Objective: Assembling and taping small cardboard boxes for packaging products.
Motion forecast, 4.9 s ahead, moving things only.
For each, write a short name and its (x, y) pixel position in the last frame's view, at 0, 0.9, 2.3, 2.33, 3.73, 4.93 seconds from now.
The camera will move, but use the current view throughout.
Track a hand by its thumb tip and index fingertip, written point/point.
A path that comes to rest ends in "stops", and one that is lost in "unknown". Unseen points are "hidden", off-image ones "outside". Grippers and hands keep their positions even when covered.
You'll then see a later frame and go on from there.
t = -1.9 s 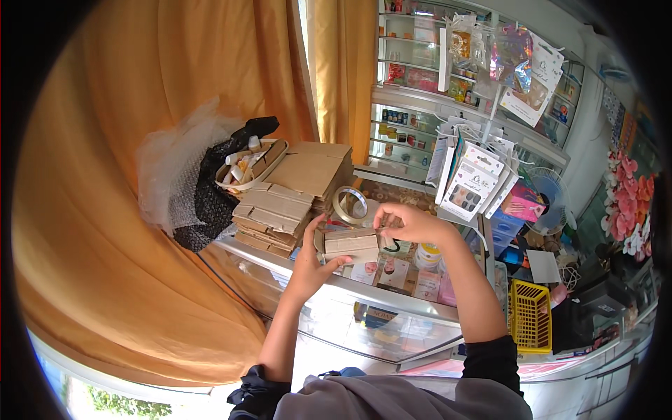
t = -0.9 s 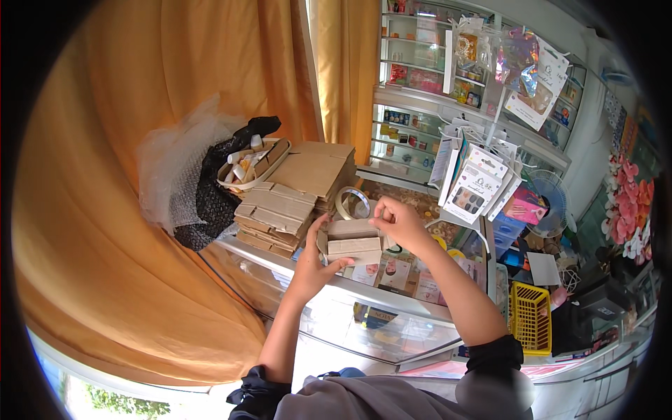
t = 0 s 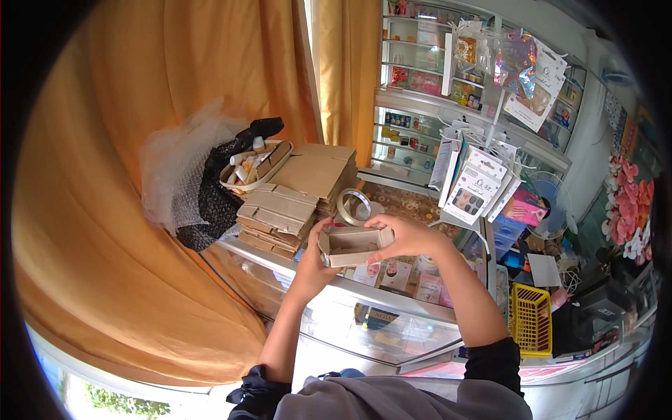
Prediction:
left hand: (350, 263)/(329, 219) (348, 255)/(322, 211) (233, 175)/(235, 168) (233, 174)/(234, 166) (237, 167)/(232, 148) (352, 264)/(327, 217)
right hand: (372, 264)/(370, 227) (371, 257)/(370, 221) (274, 162)/(281, 159) (271, 160)/(278, 157) (270, 153)/(272, 142) (374, 244)/(367, 238)

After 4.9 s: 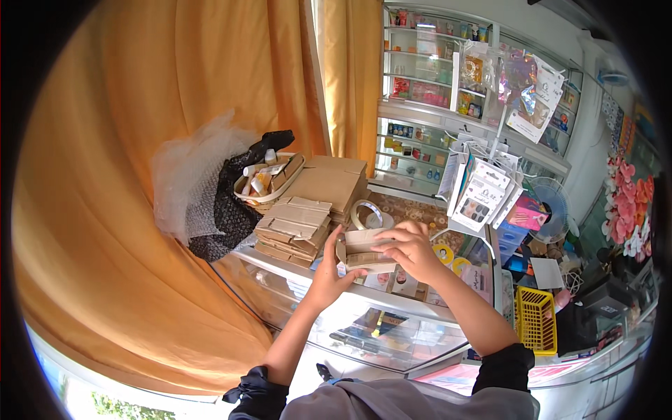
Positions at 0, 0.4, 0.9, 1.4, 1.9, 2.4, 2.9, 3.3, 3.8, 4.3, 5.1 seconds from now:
roll of clear tape: (366, 216) (366, 216) (366, 216) (366, 216) (366, 216) (366, 216) (371, 217) (383, 208) (375, 232) stops
left hand: (366, 271)/(341, 228) (362, 269)/(337, 247) (363, 270)/(350, 259) (353, 256)/(343, 237) (356, 260)/(362, 250) (362, 261)/(364, 251) (365, 263)/(365, 250) (367, 264)/(368, 250) (362, 266)/(362, 253) (360, 265)/(355, 245) (368, 262)/(369, 252)
right hand: (386, 252)/(380, 247) (411, 223)/(407, 236) (397, 234)/(391, 245) (389, 242)/(391, 227) (392, 247)/(390, 248) (399, 234)/(396, 232) (386, 216)/(395, 214) (391, 210)/(397, 212) (372, 229)/(376, 226) (367, 236)/(371, 227) (366, 234)/(369, 226)

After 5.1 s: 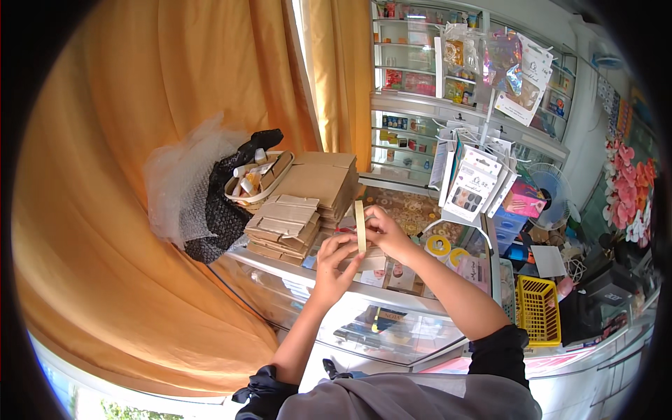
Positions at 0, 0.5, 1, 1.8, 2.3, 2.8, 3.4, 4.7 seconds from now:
left hand: (360, 257)/(361, 247) (361, 257)/(360, 247) (357, 264)/(348, 255) (354, 256)/(353, 249) (355, 262)/(348, 255) (358, 258)/(364, 247) (360, 259)/(365, 249) (359, 266)/(358, 260)

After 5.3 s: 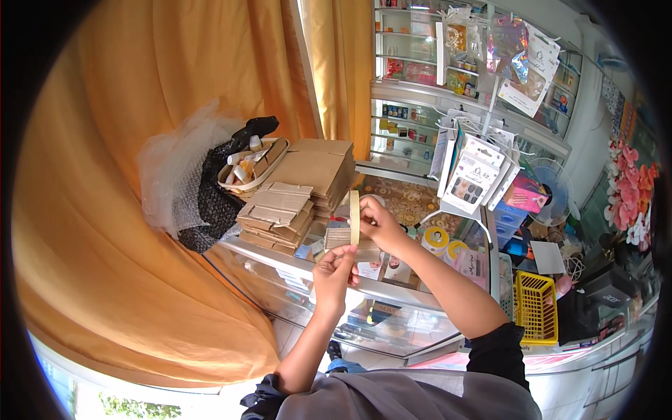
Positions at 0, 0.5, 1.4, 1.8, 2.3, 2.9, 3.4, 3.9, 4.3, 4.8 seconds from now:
left hand: (353, 248)/(354, 249) (347, 249)/(349, 250) (348, 258)/(338, 240) (346, 263)/(337, 238) (353, 257)/(355, 256) (349, 256)/(352, 259) (349, 257)/(353, 259) (350, 256)/(349, 267) (349, 257)/(332, 259) (355, 255)/(342, 223)
right hand: (351, 222)/(357, 212) (350, 221)/(358, 211) (365, 206)/(372, 200) (351, 222)/(356, 211) (350, 224)/(356, 211) (348, 226)/(354, 224) stops

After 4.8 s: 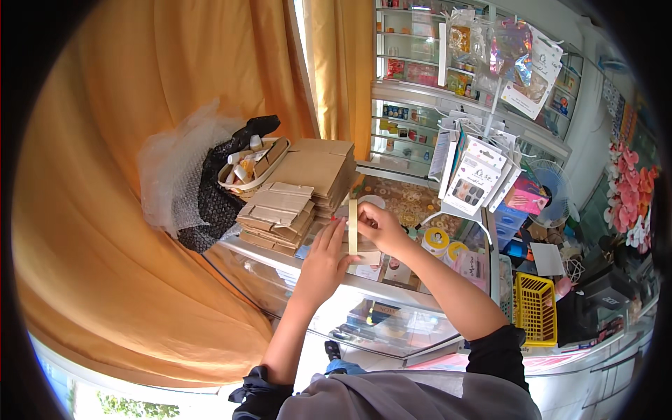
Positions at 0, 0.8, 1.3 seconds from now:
roll of clear tape: (353, 227) (358, 210) (356, 209)
right hand: (349, 223)/(355, 223) (363, 200)/(370, 198) (353, 221)/(356, 220)

